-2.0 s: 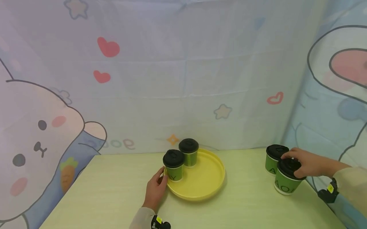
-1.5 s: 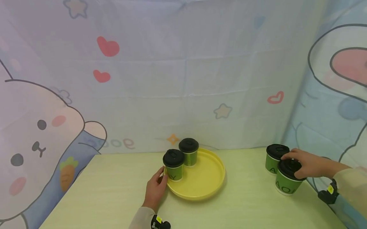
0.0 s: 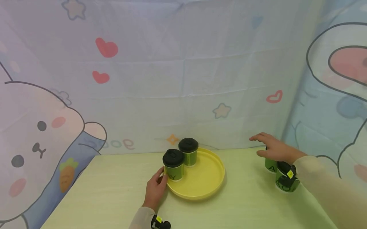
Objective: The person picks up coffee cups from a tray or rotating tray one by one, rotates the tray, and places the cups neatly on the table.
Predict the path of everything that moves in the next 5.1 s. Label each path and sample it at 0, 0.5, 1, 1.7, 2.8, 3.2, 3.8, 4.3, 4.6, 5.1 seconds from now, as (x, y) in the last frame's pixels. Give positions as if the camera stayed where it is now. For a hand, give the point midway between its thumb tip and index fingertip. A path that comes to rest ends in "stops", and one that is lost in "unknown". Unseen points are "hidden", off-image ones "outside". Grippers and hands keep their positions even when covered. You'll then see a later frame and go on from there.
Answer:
right hand: (247, 144) (230, 146) (223, 161) (219, 165) stops

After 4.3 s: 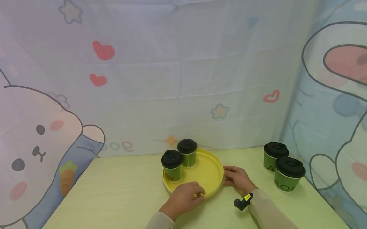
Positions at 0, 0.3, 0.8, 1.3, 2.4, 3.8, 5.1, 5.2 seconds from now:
left hand: (202, 192) (200, 192) (197, 193) (194, 192) (207, 189) (199, 192) (209, 188) (209, 188)

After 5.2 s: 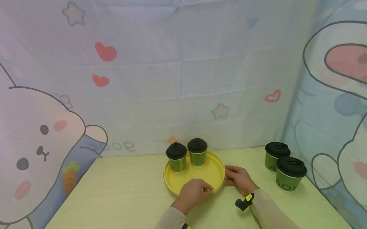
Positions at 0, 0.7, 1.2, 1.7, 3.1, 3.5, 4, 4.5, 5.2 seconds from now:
green coffee cup with black lid: (197, 152) (197, 152) (197, 152) (197, 152) (197, 152) (197, 152) (197, 152) (204, 156) (204, 148)
left hand: (210, 187) (204, 190) (200, 192) (196, 192) (169, 166) stops
right hand: (220, 166) (220, 165) (220, 165) (221, 165) (220, 165) (220, 165) (213, 140) (196, 145) (202, 139)

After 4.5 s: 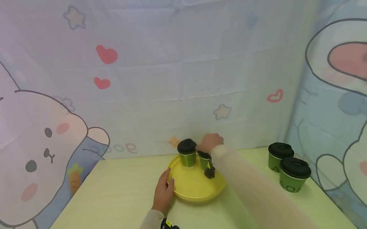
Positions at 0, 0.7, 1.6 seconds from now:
green coffee cup with black lid: (205, 158) (210, 150) (238, 140)
right hand: (198, 146) (204, 140) (230, 128)

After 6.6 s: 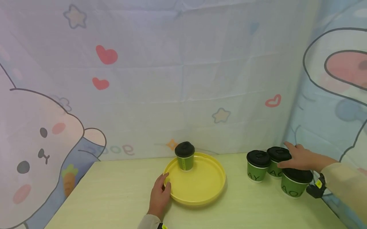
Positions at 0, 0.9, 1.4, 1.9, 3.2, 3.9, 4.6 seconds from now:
left hand: (169, 173) (168, 173) (169, 173) (169, 173) (212, 192) (207, 194) (203, 196)
right hand: (273, 151) (224, 168) (218, 170) stops

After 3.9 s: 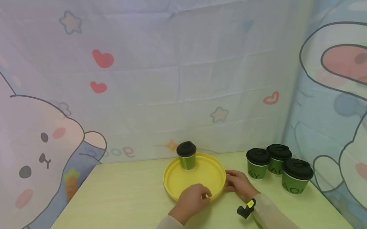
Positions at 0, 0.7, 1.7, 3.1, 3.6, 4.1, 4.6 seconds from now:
left hand: (207, 194) (203, 196) (209, 186) (211, 193) (207, 195) (204, 196) (207, 193)

